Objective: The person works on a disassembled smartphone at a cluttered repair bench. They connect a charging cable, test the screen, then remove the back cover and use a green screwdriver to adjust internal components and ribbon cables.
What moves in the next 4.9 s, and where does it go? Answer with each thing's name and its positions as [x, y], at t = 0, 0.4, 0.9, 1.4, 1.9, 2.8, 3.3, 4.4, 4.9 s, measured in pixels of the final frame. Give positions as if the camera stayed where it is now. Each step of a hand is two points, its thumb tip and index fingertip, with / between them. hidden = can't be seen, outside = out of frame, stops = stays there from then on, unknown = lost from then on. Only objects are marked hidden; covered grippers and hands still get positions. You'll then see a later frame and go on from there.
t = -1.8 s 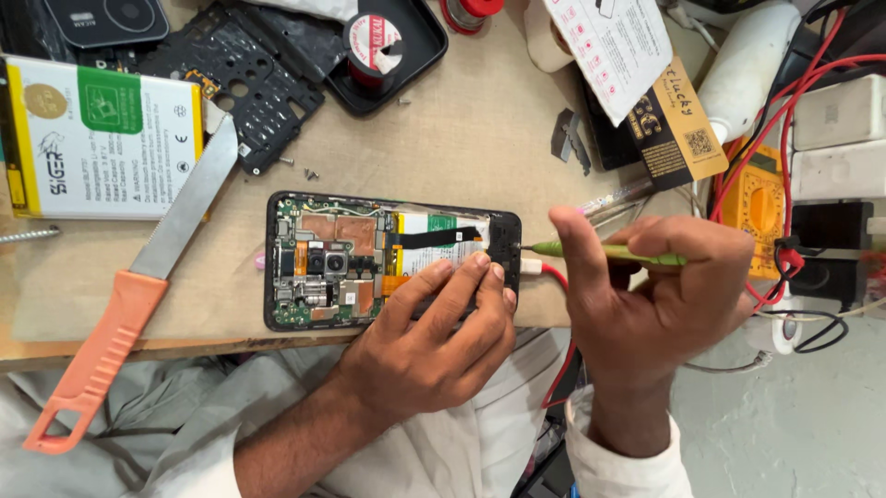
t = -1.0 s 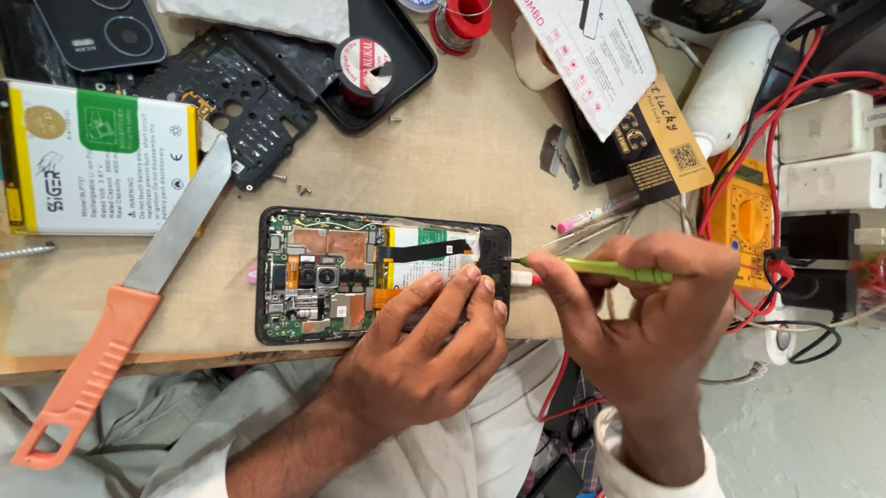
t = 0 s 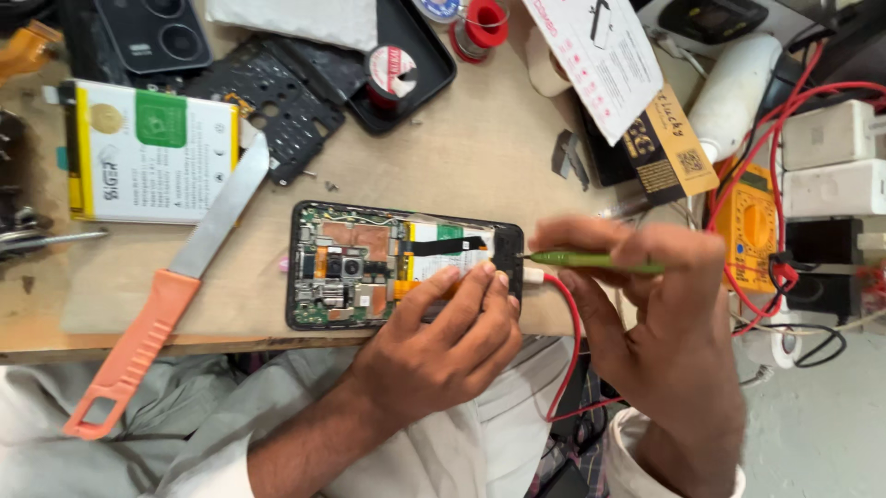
green precision screwdriver: [592, 260] [620, 251] [456, 128] [449, 130] [614, 239] [608, 259] [623, 244] [592, 260] [608, 272]
opened black smartphone: [406, 270] [409, 266] [417, 255] [414, 256] [403, 261] [403, 268] [404, 266] hidden [402, 266]
right hand: [561, 274]/[635, 250] [583, 240]/[676, 229] [436, 151]/[498, 97] [430, 148]/[497, 93] [591, 247]/[680, 221] [573, 267]/[655, 239] [601, 241]/[674, 228] [585, 258]/[641, 241] [586, 269]/[658, 269]

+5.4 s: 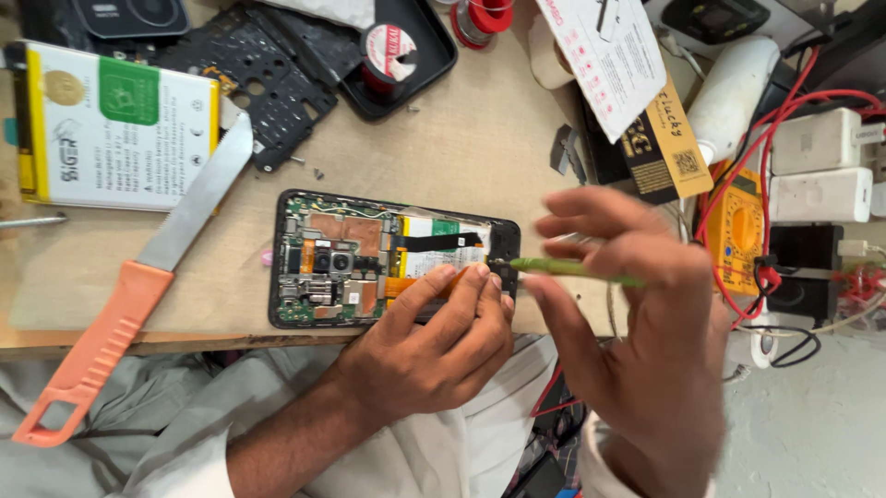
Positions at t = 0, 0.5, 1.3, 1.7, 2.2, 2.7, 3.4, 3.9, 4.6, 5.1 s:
green precision screwdriver: [574, 268] [575, 271] [583, 264] [582, 271] [585, 273] [575, 276] [577, 276] [565, 285] [602, 229] [422, 118]
left hand: [495, 317]/[496, 297] [494, 318]/[495, 301] [493, 322]/[495, 303] [491, 319]/[493, 302] [492, 322]/[494, 308] [493, 316]/[489, 304] [492, 320]/[487, 316] [488, 323]/[487, 312] stops
right hand: [516, 274]/[605, 241] [536, 265]/[621, 254] [516, 270]/[623, 231] [539, 288]/[624, 262] [535, 268]/[627, 253] [530, 290]/[609, 265] [540, 282]/[626, 267] [518, 274]/[615, 258] [557, 233]/[652, 199] [402, 130]/[467, 80]

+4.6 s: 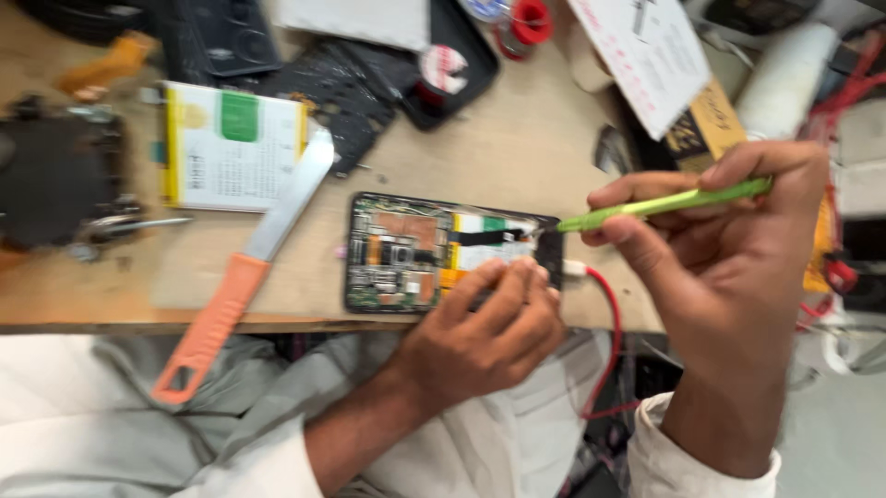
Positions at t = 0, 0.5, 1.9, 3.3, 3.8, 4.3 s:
green precision screwdriver: [656, 206] [483, 114] [663, 232] [670, 238] [664, 241] [674, 244]
left hand: [541, 307]/[539, 299] [547, 310]/[540, 293] [543, 303]/[544, 293] [570, 345]/[584, 275] [585, 265]/[587, 241] [565, 250]/[566, 225]
right hand: [611, 213]/[705, 174] [465, 126]/[523, 77] [657, 227]/[713, 222] [678, 234]/[713, 231] [676, 235]/[709, 228] [689, 250]/[720, 247]

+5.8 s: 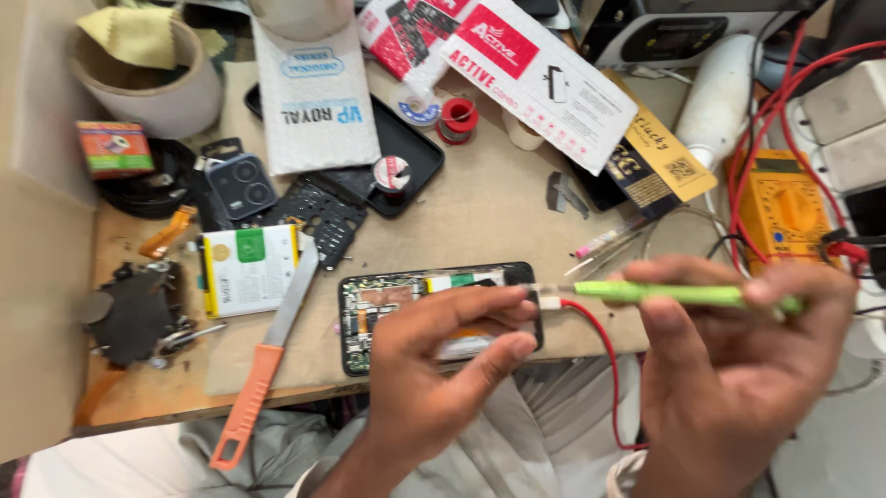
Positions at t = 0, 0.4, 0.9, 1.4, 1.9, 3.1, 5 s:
green precision screwdriver: [678, 295] [609, 251] [588, 247] [562, 256] [578, 253] [577, 248] hidden
opened black smartphone: [440, 317] [436, 317] [436, 317] [437, 317] [436, 318] [441, 319] [430, 340]
left hand: [525, 347]/[518, 300] [523, 374]/[515, 319] [517, 369]/[516, 320] [516, 369]/[515, 328] [519, 367]/[517, 343] [509, 375]/[525, 352] [477, 380]/[490, 312]
right hand: [645, 289]/[740, 290] [593, 261]/[634, 231] [576, 256]/[613, 228] [539, 269]/[568, 240] [547, 258]/[591, 214] [534, 247]/[578, 215] unknown

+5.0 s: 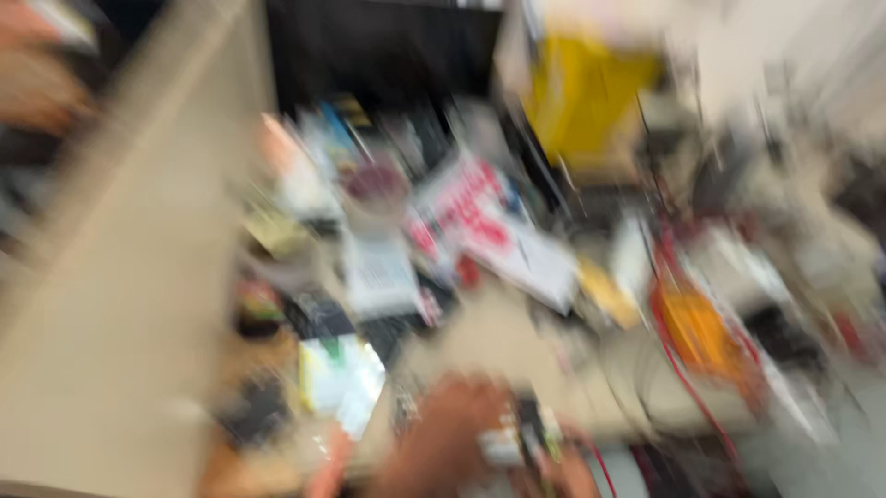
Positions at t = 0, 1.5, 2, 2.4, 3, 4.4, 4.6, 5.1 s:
green precision screwdriver: hidden [554, 467] [592, 408] [462, 346] [439, 361] [555, 377] [565, 427] [564, 426]
opened black smartphone: [471, 426] [459, 414] [467, 415] [472, 417] [471, 418] [469, 404] stops
left hand: [511, 456]/[515, 396] [497, 466]/[498, 403] [505, 450]/[504, 402] [502, 450]/[503, 407] [502, 449]/[504, 410] [518, 443]/[507, 396] [520, 441]/[507, 395] [518, 435]/[503, 391]

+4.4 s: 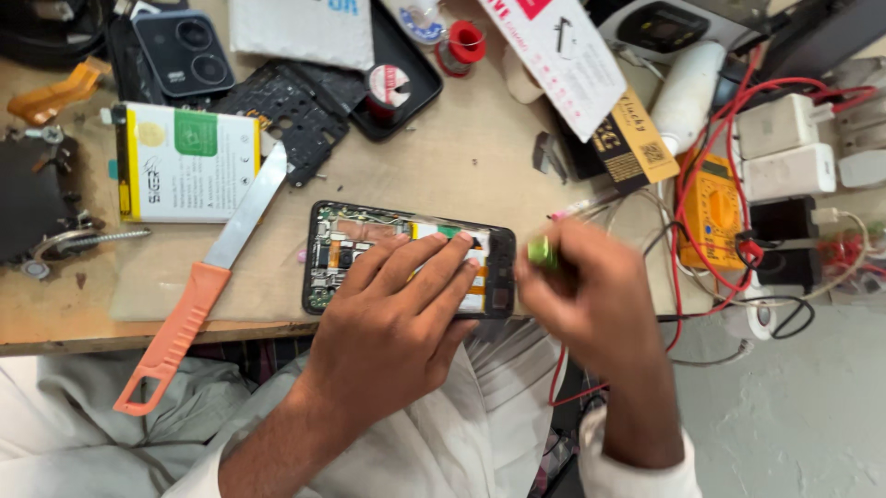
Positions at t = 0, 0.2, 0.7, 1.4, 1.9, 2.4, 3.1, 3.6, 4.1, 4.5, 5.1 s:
green precision screwdriver: [541, 253] [528, 312] [529, 311] [530, 320] [605, 323] [591, 305] [571, 335] [558, 316] [568, 298] [581, 294] [543, 314]
left hand: [468, 325]/[469, 265] [470, 324]/[469, 264] [471, 317]/[465, 258] [474, 320]/[466, 261] [484, 320]/[469, 266] [486, 317]/[469, 259] [488, 317]/[468, 260] [484, 317]/[470, 259] [484, 315]/[468, 256] [480, 313]/[464, 250] [471, 322]/[459, 261]
right hand: [517, 264]/[533, 260] [504, 318]/[513, 309] [499, 315]/[506, 306] [507, 321]/[512, 302] [640, 297]/[674, 262] [601, 297]/[642, 295] [568, 321]/[620, 327] [524, 311]/[594, 289] [520, 283]/[595, 259] [539, 288]/[620, 274] [515, 313]/[576, 289]

